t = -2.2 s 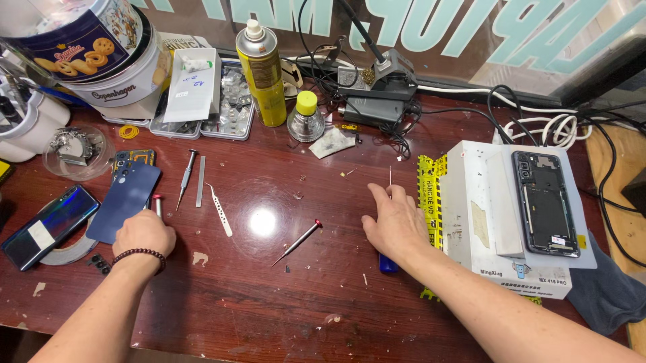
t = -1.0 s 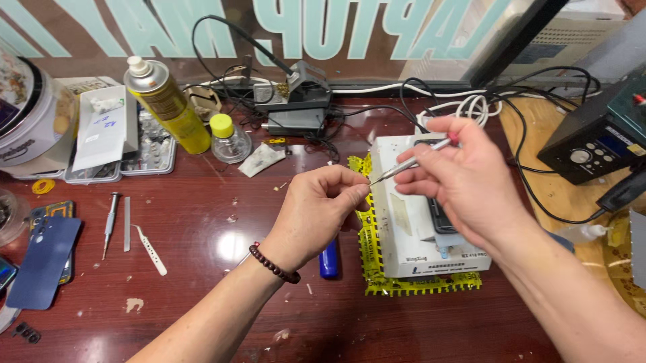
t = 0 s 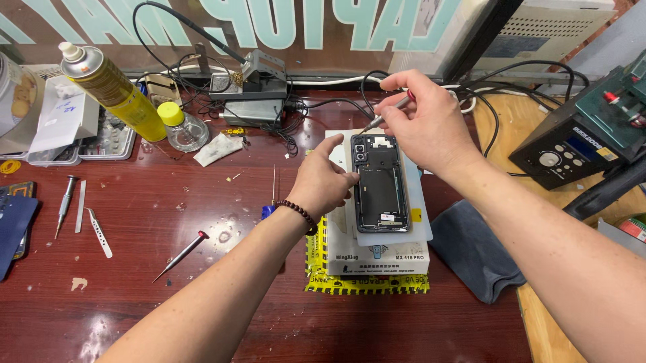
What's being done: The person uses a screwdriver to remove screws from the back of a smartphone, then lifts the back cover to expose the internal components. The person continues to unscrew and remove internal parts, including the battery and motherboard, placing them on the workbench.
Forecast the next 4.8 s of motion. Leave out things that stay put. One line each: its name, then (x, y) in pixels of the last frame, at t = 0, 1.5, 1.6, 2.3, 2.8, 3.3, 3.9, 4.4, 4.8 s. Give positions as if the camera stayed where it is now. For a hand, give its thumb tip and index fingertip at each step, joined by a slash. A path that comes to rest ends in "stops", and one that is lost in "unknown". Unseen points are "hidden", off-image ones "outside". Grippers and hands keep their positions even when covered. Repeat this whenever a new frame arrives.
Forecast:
silver precision screwdriver with red cap: (387, 114) (366, 115) (364, 117) (367, 104) (373, 109) (411, 118) (435, 129) (415, 130) (417, 124)
left hand: (356, 178)/(340, 137) (354, 142)/(353, 139) (353, 142)/(351, 138) (354, 143)/(353, 139) (354, 143)/(353, 139) (351, 130)/(363, 122) (352, 137)/(368, 126) (352, 135)/(367, 115) (353, 113)/(356, 98)
right hand: (386, 108)/(382, 87) (359, 96)/(344, 94) (361, 99)/(340, 96) (363, 105)/(351, 86) (372, 103)/(354, 89) (403, 111)/(401, 93) (424, 122)/(425, 103) (409, 121)/(410, 105) (412, 116)/(416, 97)

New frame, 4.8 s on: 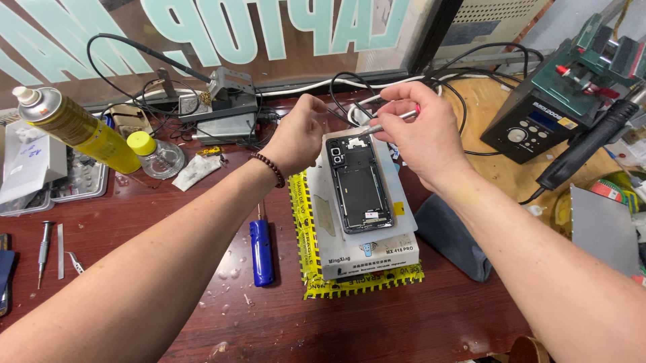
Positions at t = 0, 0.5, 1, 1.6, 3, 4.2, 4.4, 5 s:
silver precision screwdriver with red cap: (386, 124) (365, 126) (367, 126) (394, 126) (418, 131) (391, 128) (388, 127) (369, 124)
left hand: (323, 121)/(324, 106) (319, 144)/(317, 111) (318, 144)/(315, 111) (306, 173)/(302, 153) (322, 165)/(321, 162) (306, 151)/(310, 142) (333, 173)/(336, 158) (359, 173)/(353, 164)
right hand: (379, 117)/(380, 99) (359, 120)/(361, 98) (362, 118)/(365, 96) (387, 116)/(391, 96) (416, 120)/(419, 104) (382, 120)/(379, 103) (382, 121)/(378, 100) (360, 124)/(350, 106)

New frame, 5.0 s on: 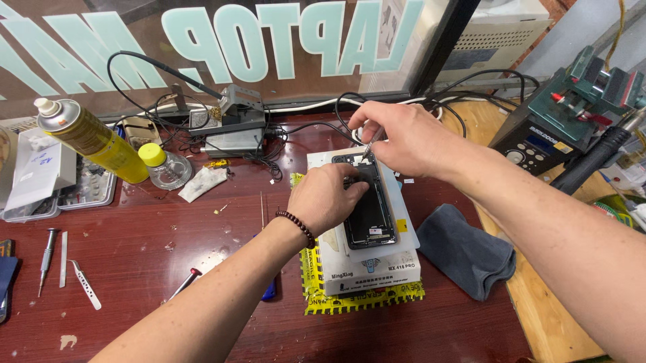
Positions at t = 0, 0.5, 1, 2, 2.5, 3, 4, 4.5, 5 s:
silver precision screwdriver with red cap: (374, 141) (364, 149) (364, 150) (387, 139) (389, 138) (390, 134) (394, 136) (381, 139) (381, 138)
left hand: (363, 188)/(358, 179) (353, 170)/(353, 164) (350, 169)/(350, 161) (344, 175)/(344, 167) (349, 176)/(348, 164) (346, 164)/(347, 162) (321, 198)/(320, 192) (341, 195)/(347, 184) (343, 197)/(346, 186)
right hand: (367, 141)/(356, 124) (360, 127)/(349, 123) (362, 129)/(348, 119) (380, 129)/(371, 114) (382, 130)/(374, 114) (384, 125)/(379, 103) (387, 129)/(381, 109) (375, 131)/(367, 113) (373, 125)/(369, 113)

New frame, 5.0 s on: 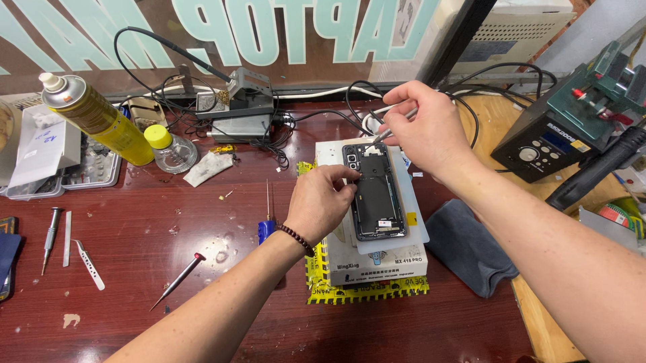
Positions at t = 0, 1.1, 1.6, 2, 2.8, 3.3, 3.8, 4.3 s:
silver precision screwdriver with red cap: (396, 127) (398, 125) (394, 125) (389, 123) (380, 127) (381, 125) (383, 126) (386, 123)
left hand: (353, 187)/(356, 176) (352, 188)/(356, 177) (353, 188)/(356, 177) (352, 189)/(355, 177) (353, 187)/(356, 177) (352, 189)/(355, 178) (353, 179)/(354, 171) (352, 153)/(351, 150)
right hand: (388, 113)/(385, 101) (391, 112)/(388, 104) (385, 112)/(386, 103) (374, 123)/(369, 110) (369, 109)/(365, 100) (373, 120)/(358, 110) (375, 121)/(372, 110) (380, 118)/(378, 104)

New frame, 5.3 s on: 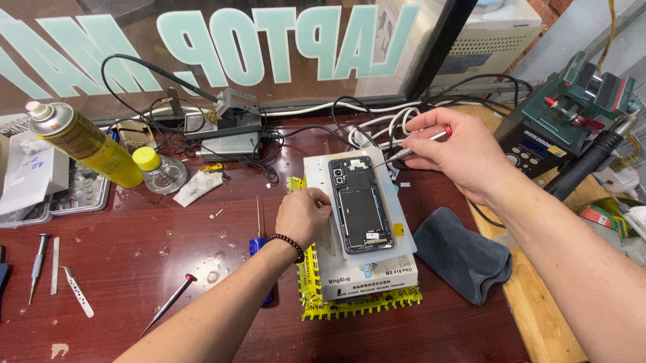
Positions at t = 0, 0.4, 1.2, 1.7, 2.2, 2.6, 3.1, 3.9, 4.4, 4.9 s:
silver precision screwdriver with red cap: (413, 148) (409, 140) (396, 142) (373, 143) (374, 142) (374, 141) (385, 134) stops
left hand: (327, 207)/(329, 204) (326, 208)/(328, 205) (328, 197)/(323, 180) (339, 200)/(323, 169) (339, 200)/(322, 169) (341, 190)/(322, 166) (348, 168)/(343, 154) (356, 169)/(349, 153) stops
right hand: (409, 140)/(406, 129) (405, 134)/(404, 120) (388, 139)/(387, 123) (359, 132)/(363, 123) (363, 124)/(355, 117) (374, 131)/(363, 122) (386, 133)/(373, 118) stops

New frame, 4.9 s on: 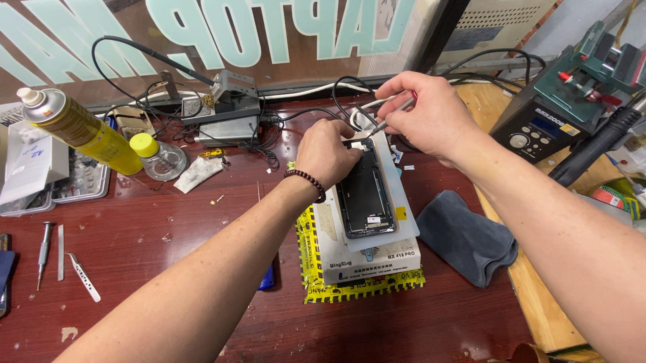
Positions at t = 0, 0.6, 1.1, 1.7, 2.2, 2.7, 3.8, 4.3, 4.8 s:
silver precision screwdriver with red cap: (391, 117) (391, 116) (386, 118) (385, 117) (396, 118) (381, 120) (369, 115) (371, 116) hidden
left hand: (356, 153)/(348, 138) (357, 154)/(349, 137) (357, 154)/(350, 136) (358, 152)/(351, 138) (360, 150)/(355, 138) (363, 145)/(363, 137) stops
right hand: (387, 115)/(378, 98) (387, 116)/(378, 98) (384, 116)/(376, 99) (378, 109)/(372, 99) (390, 109)/(384, 97) (374, 108)/(370, 100) (366, 106)/(352, 100) (363, 114)/(352, 105) (375, 108)/(360, 97)

